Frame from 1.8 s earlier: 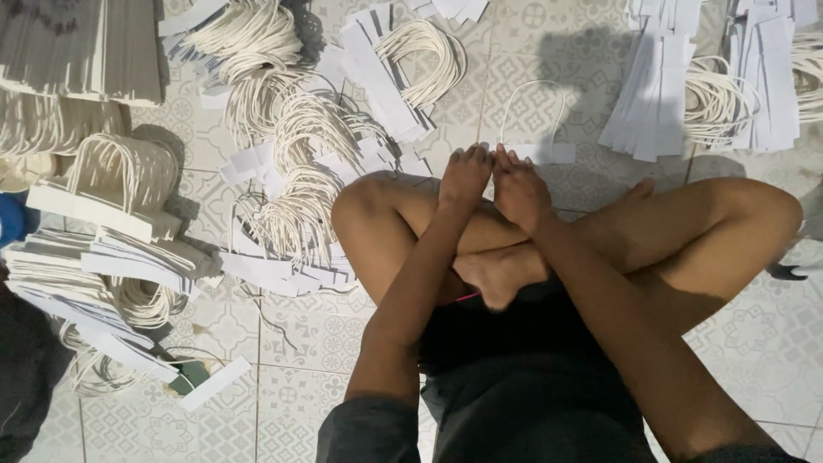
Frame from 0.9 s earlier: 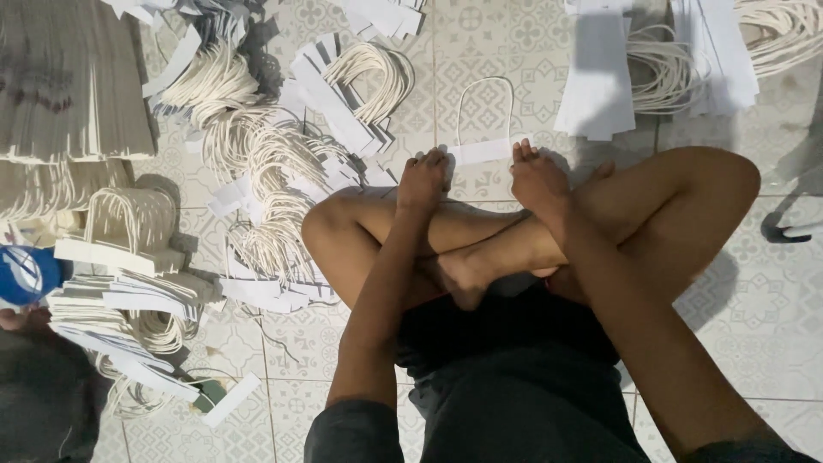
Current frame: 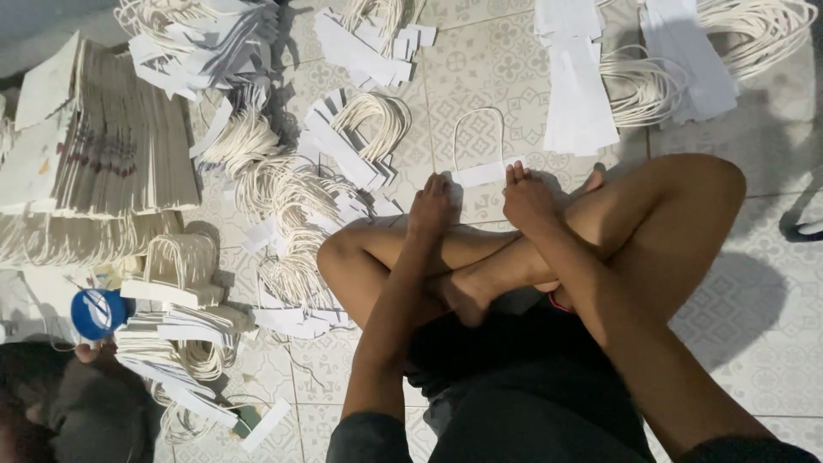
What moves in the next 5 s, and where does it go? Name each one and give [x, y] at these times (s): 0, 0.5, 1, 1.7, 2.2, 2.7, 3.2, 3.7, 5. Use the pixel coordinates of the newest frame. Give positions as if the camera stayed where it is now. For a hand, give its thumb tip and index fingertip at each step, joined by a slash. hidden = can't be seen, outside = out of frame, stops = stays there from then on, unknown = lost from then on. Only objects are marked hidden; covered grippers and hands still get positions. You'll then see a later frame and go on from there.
left hand: [456, 205]/[450, 182] [499, 211]/[495, 176] [509, 228]/[499, 177] [512, 239]/[495, 188] [493, 228]/[493, 186] [509, 244]/[494, 185] stops
right hand: [504, 190]/[512, 167] [507, 195]/[515, 170] [503, 195]/[510, 170] [493, 172]/[501, 151] [485, 144]/[485, 121] [474, 131]/[473, 108] [467, 130]/[466, 106] [478, 157]/[487, 130] [493, 179]/[501, 157]

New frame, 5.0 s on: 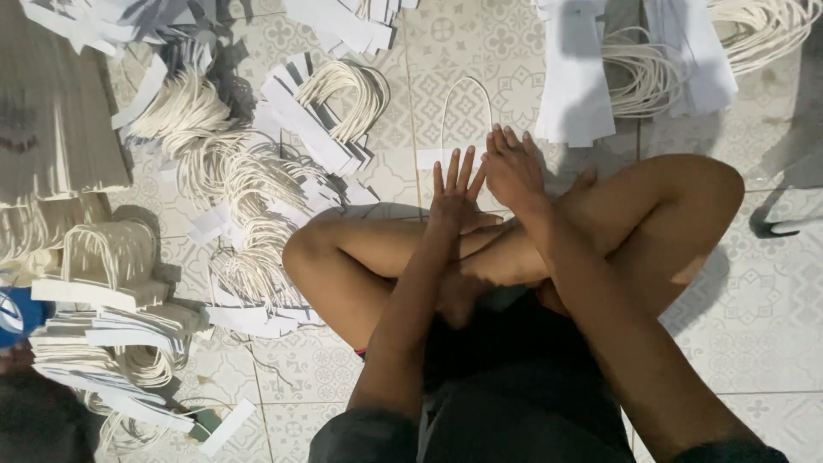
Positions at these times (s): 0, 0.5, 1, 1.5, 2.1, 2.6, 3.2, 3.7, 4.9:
right hand: [482, 155]/[490, 131] [477, 104]/[482, 83] [471, 99]/[475, 72] [470, 109]/[476, 81] [479, 162]/[491, 136] [479, 168]/[491, 144] [480, 157]/[489, 135] [476, 119]/[482, 98] [469, 118]/[476, 90]

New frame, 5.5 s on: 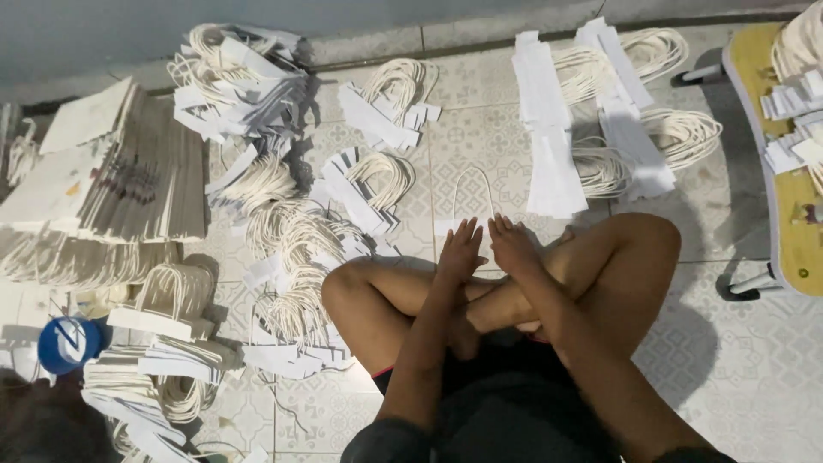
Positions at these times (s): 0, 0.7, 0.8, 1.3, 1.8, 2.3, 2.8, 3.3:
white cord bag handle with paper strip: [473, 225] [464, 247] [468, 250] [462, 244] [461, 244] [470, 223] [586, 104] [604, 81]
left hand: [485, 263]/[480, 227] [442, 253]/[441, 247] [441, 253]/[440, 249] [433, 243]/[434, 245] [437, 253]/[434, 242] [435, 224]/[442, 209] [556, 88]/[568, 82] [583, 66]/[587, 58]
right hand: [490, 242]/[489, 220] [499, 258]/[489, 245] [498, 258]/[489, 245] [491, 243]/[486, 237] [486, 243]/[478, 233] [498, 230]/[491, 219] [596, 134]/[600, 110] [612, 96]/[619, 85]

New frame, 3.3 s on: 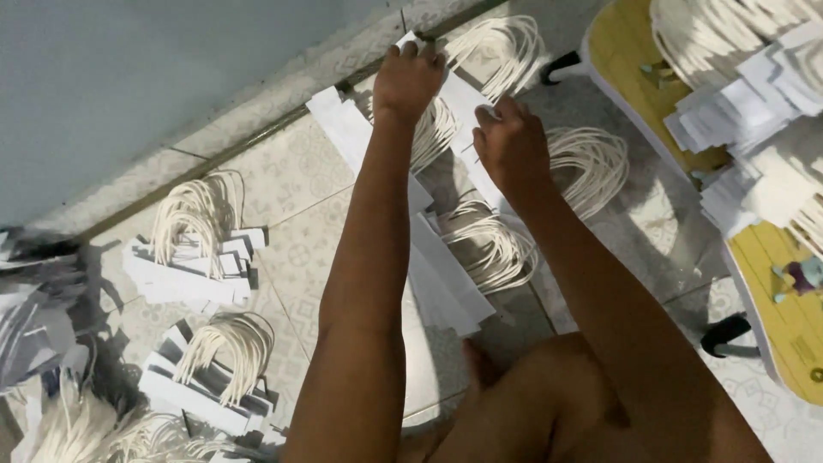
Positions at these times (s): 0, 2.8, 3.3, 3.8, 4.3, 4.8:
white cord bag handle with paper strip: hidden [239, 269] [310, 345] [401, 359] [406, 351] [405, 354]
left hand: [428, 72]/[428, 58] [196, 265]/[199, 261] [254, 360]/[264, 347] [362, 387]/[363, 370] [381, 374]/[373, 359] [373, 377]/[371, 362]
right hand: [480, 134]/[482, 115] [275, 288]/[253, 271] [352, 351]/[327, 331] [442, 360]/[421, 346] [445, 347]/[427, 344] [440, 353]/[426, 347]

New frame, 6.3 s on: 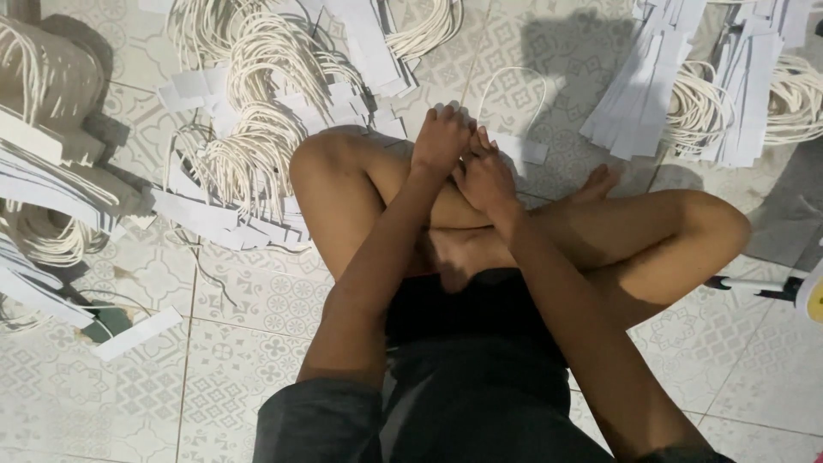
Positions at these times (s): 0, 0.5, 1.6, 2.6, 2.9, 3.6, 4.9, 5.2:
white cord bag handle with paper strip: [502, 143] [494, 143] [492, 148] [498, 153] [504, 152] [500, 157] [474, 158] [473, 159]
left hand: [457, 129]/[458, 131] [441, 136]/[442, 135] [449, 147]/[449, 143] [446, 145]/[446, 145] [459, 142]/[460, 146] [452, 151]/[453, 154] [431, 156]/[433, 149] [432, 160]/[434, 152]
right hand: [450, 164]/[460, 145] [465, 180]/[481, 137] [505, 183]/[520, 154] [469, 171]/[487, 133] [462, 179]/[469, 146] [460, 173]/[468, 150] [495, 178]/[500, 157] [491, 179]/[497, 156]

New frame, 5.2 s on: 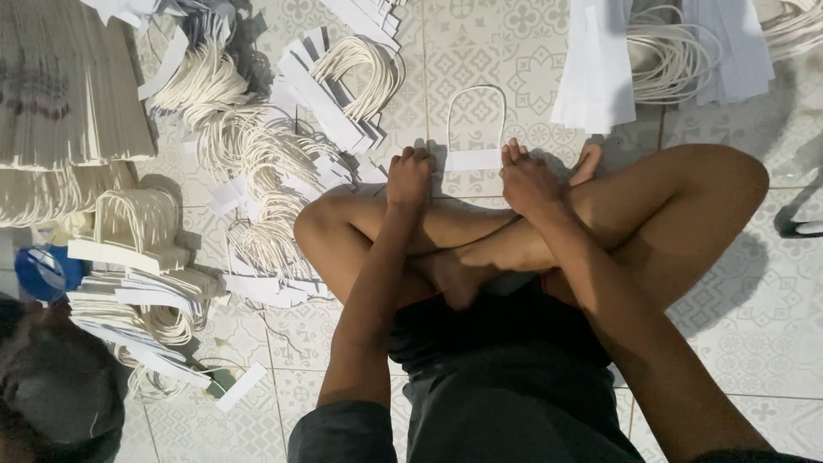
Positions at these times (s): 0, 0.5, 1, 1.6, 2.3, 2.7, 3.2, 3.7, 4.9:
left hand: [429, 170]/[429, 163] [430, 169]/[428, 164] [436, 161]/[441, 156] [447, 161]/[452, 157] [439, 169]/[440, 165] [434, 171]/[433, 167] [435, 184]/[438, 164] [491, 181]/[497, 155] [501, 197]/[503, 159]
right hand: [500, 171]/[503, 148] [496, 171]/[503, 148] [444, 173]/[445, 148] [452, 182]/[457, 160] [505, 178]/[502, 150] [513, 175]/[516, 150] [513, 173]/[518, 150] [515, 175]/[519, 151] [506, 160]/[511, 134]

